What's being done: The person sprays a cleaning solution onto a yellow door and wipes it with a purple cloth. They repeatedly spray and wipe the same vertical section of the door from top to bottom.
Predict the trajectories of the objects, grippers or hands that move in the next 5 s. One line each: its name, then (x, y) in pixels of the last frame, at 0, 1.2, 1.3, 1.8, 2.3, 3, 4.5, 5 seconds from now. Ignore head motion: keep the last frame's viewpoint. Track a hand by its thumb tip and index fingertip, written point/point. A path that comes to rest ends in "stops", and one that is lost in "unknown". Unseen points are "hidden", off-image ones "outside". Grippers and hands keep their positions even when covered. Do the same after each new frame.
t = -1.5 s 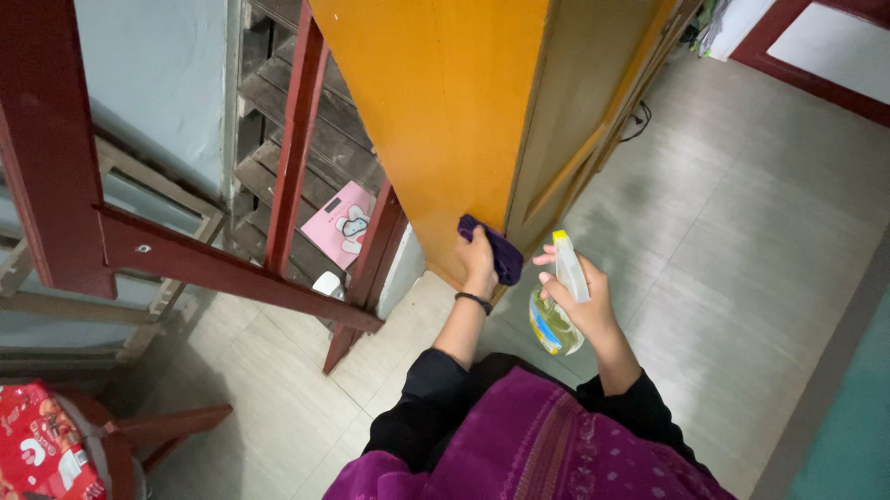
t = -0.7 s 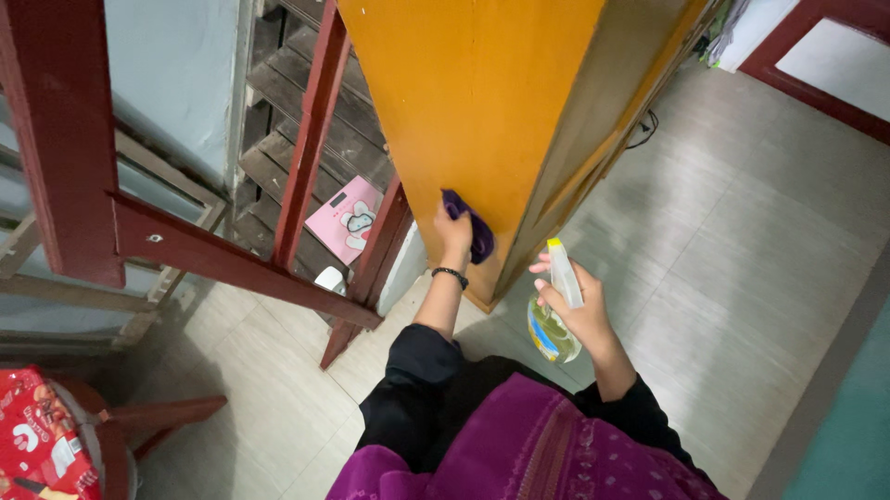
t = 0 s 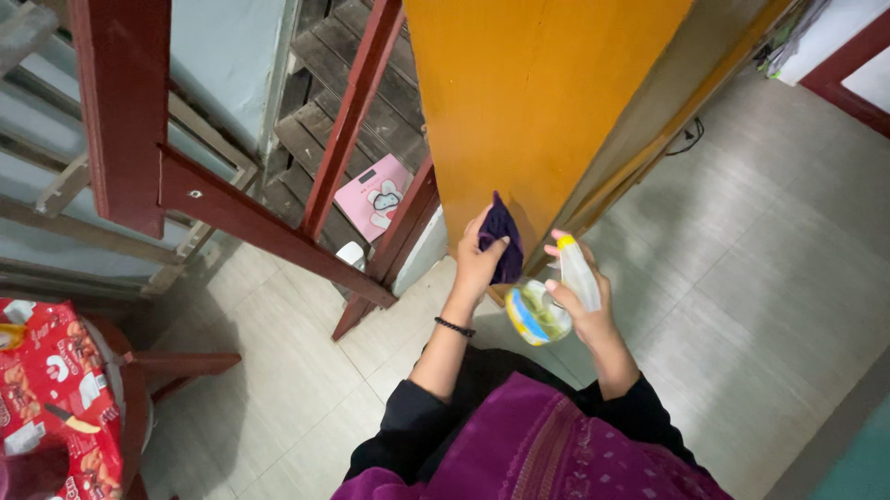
purple cloth: (503, 239) (524, 255) (522, 244) (507, 258) (504, 251) (487, 253) (485, 204) (443, 102)
spray bottle with yellow nozzle: (553, 297) (539, 281) (533, 283) (481, 276) (459, 271) (459, 272) (412, 247) (335, 221)
left hand: (507, 241)/(495, 206) (545, 286)/(531, 248) (542, 290)/(527, 249) (482, 250)/(475, 233) (463, 246)/(457, 227) (462, 244)/(458, 234) (423, 221)/(422, 217) (343, 197)/(328, 181)
right hand: (551, 287)/(558, 242) (537, 244)/(540, 226) (517, 257)/(524, 230) (500, 272)/(501, 230) (509, 256)/(506, 206) (481, 290)/(485, 243) (462, 205)/(499, 172) (441, 137)/(431, 106)

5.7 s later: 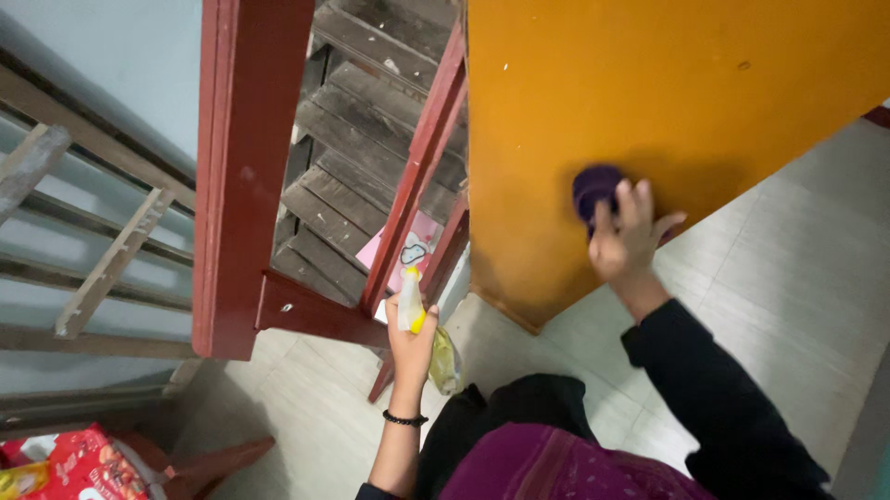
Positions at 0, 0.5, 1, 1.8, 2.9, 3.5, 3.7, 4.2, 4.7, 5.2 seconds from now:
purple cloth: (598, 192) (495, 170) (528, 227) (475, 194) (589, 209) (533, 218) (547, 240) (622, 266) (594, 255) (615, 291)
spray bottle with yellow nozzle: (428, 333) (416, 334) (405, 328) (409, 332) (414, 328) (437, 341) (452, 346) (504, 365) (539, 381) (548, 395)
left hand: (435, 308)/(416, 297) (423, 310)/(411, 291) (410, 304)/(396, 282) (411, 307)/(400, 288) (418, 301)/(409, 282) (438, 312)/(424, 294) (452, 318)/(440, 302) (506, 333)/(492, 316) (539, 352)/(524, 335) (547, 364)/(531, 347)
right hand: (604, 217)/(598, 199) (500, 193)/(490, 170) (535, 246)/(527, 225) (479, 216)/(466, 190) (579, 230)/(585, 214) (530, 241)/(507, 221) (545, 263)/(522, 243) (616, 290)/(591, 272) (582, 279)/(561, 255) (607, 313)/(589, 295)

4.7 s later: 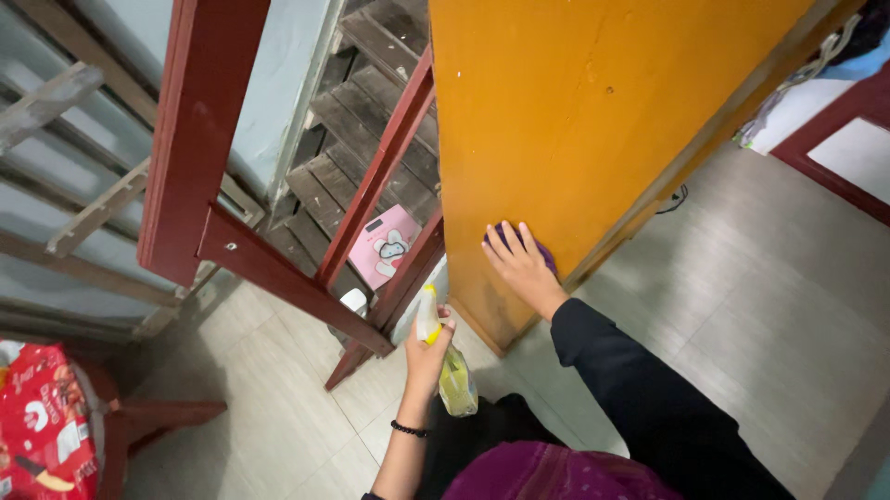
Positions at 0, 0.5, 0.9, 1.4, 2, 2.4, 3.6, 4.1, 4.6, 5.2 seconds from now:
purple cloth: (517, 244) (544, 291) (558, 265) (531, 282) (557, 281) (532, 262) (540, 260) (493, 255) (477, 220) (460, 223)
spray bottle with yellow nozzle: (445, 353) (452, 368) (451, 369) (429, 368) (432, 358) (441, 364) (454, 365) (442, 353) (404, 302) (371, 252)
left hand: (450, 325)/(442, 308) (457, 339)/(447, 322) (456, 337)/(447, 320) (432, 337)/(420, 319) (438, 328)/(427, 310) (446, 337)/(437, 322) (458, 338)/(447, 321) (449, 327)/(438, 311) (415, 279)/(408, 267) (387, 234)/(380, 218)
right hand: (504, 265)/(488, 239) (533, 312)/(519, 290) (544, 285)/(524, 259) (518, 298)/(504, 276) (548, 305)/(528, 280) (511, 278)/(498, 254) (507, 271)/(495, 246) (479, 275)/(463, 260) (465, 233)/(453, 211) (451, 238)/(441, 218)

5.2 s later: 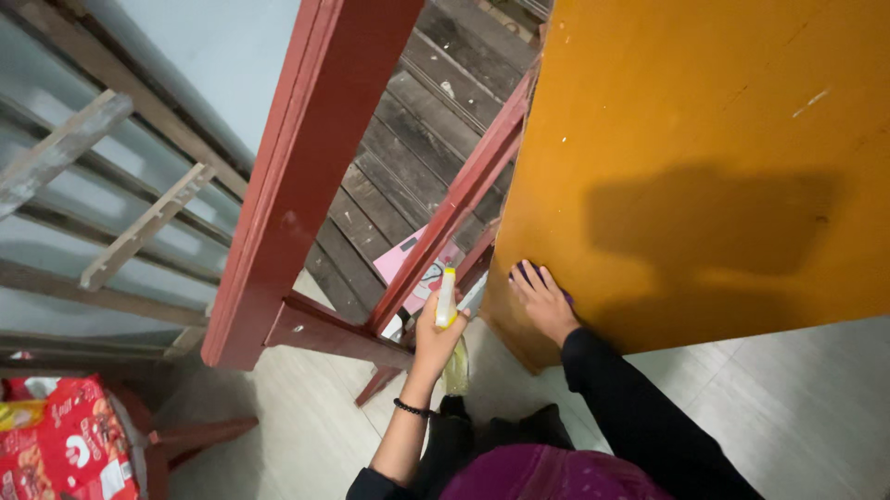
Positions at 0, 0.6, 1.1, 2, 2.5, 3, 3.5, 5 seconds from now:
purple cloth: (537, 282) (516, 234) (526, 270) (517, 262) (549, 272) (534, 272) (561, 289) (621, 307)
spray bottle with yellow nozzle: (451, 333) (438, 323) (437, 320) (433, 317) (440, 310) (446, 318) (469, 323) (541, 386)
left hand: (467, 311)/(458, 292) (458, 306)/(451, 283) (460, 305)/(454, 289) (455, 302)/(451, 282) (461, 297)/(459, 273) (468, 303)/(464, 281) (488, 306)/(484, 287) (558, 363)/(548, 341)
right hand: (526, 299)/(514, 276) (505, 252)/(491, 227) (518, 288)/(506, 264) (508, 276)/(493, 252) (536, 290)/(523, 268) (524, 288)/(513, 264) (552, 312)/(541, 289) (615, 330)/(598, 304)

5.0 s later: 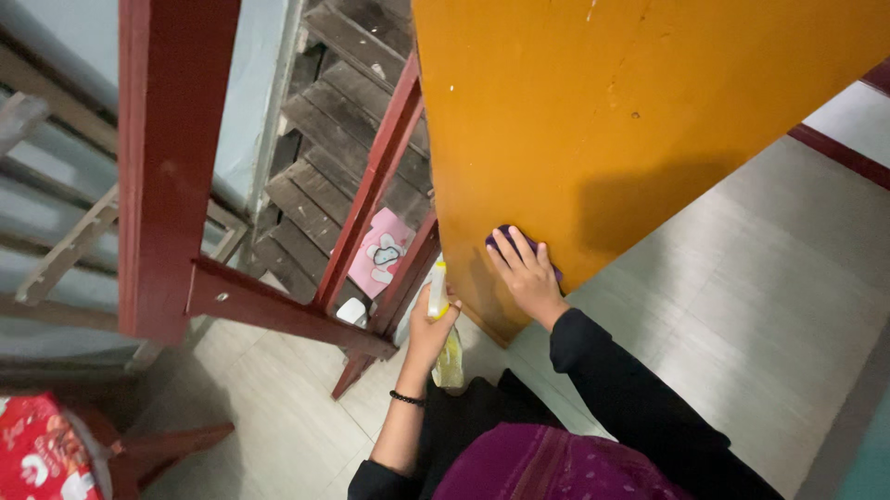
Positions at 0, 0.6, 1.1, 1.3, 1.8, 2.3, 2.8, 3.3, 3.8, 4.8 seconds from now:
purple cloth: (515, 247) (544, 295) (545, 280) (539, 291) (566, 315) (551, 297) (569, 314) (607, 280) (581, 300) (560, 268)
spray bottle with yellow nozzle: (444, 326) (461, 367) (477, 379) (480, 382) (473, 387) (480, 391) (479, 389) (491, 389) (468, 389) (435, 351)
left hand: (459, 304)/(449, 284) (473, 341)/(459, 322) (488, 353)/(474, 334) (491, 356)/(477, 336) (484, 361)/(469, 342) (492, 364)/(478, 345) (489, 363)/(477, 345) (501, 365)/(491, 346) (481, 363)/(470, 342) (449, 330)/(443, 315)
right hand: (511, 269)/(493, 246) (537, 315)/(523, 295) (540, 305)/(525, 282) (531, 310)/(517, 289) (560, 335)/(543, 316) (546, 320)/(529, 297) (573, 338)/(551, 320) (601, 308)/(584, 290) (578, 323)/(559, 304) (547, 287)/(528, 267)

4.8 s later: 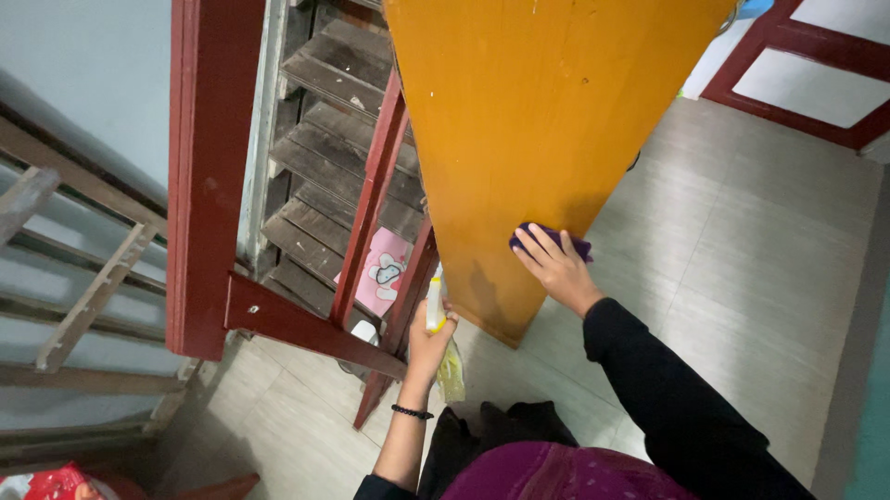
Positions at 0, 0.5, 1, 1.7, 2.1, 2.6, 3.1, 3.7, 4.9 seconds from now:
purple cloth: (548, 242) (540, 215) (526, 212) (511, 196) (478, 223) (473, 207) (433, 201) (457, 212) (434, 166)
spray bottle with yellow nozzle: (444, 340) (449, 331) (433, 321) (416, 318) (401, 324) (374, 313) (363, 311) (355, 316) (353, 311)
left hand: (454, 318)/(446, 305) (461, 309)/(453, 292) (453, 304)/(443, 283) (431, 299)/(423, 281) (417, 305)/(410, 289) (386, 292)/(378, 276) (377, 292)/(368, 275) (370, 298)/(364, 282) (361, 289)/(349, 272)
right hand: (540, 262)/(518, 245) (537, 238)/(516, 226) (520, 230)/(501, 211) (510, 209)/(494, 192) (479, 242)/(460, 221) (479, 228)/(458, 206) (437, 225)/(419, 200) (464, 232)/(446, 213) (437, 181)/(419, 159)

